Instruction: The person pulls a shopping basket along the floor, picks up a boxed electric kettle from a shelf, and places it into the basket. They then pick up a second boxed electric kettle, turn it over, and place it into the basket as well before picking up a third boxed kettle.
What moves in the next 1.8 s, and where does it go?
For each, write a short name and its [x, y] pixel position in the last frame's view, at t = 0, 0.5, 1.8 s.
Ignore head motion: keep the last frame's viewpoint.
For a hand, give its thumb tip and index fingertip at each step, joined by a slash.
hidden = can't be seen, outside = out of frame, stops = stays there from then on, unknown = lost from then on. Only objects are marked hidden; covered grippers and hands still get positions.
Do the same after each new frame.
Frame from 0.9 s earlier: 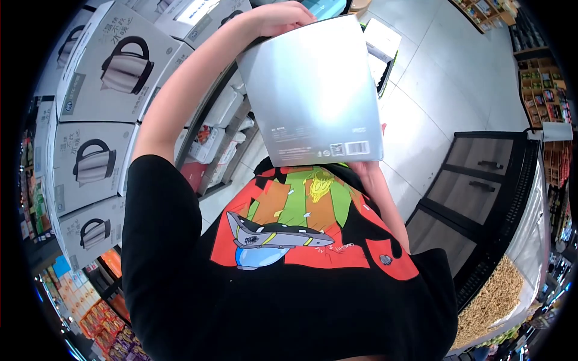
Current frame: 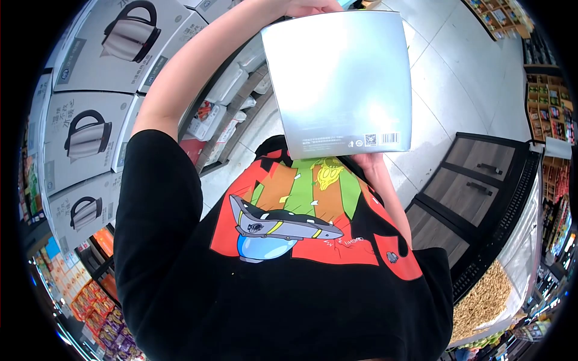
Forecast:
boxed electric kettle: [340, 83] [349, 91] hidden
left hand: [340, 12]/[342, 18] [346, 24]/[342, 28] unknown
right hand: [377, 122]/[350, 117] [367, 124]/[341, 122] outside

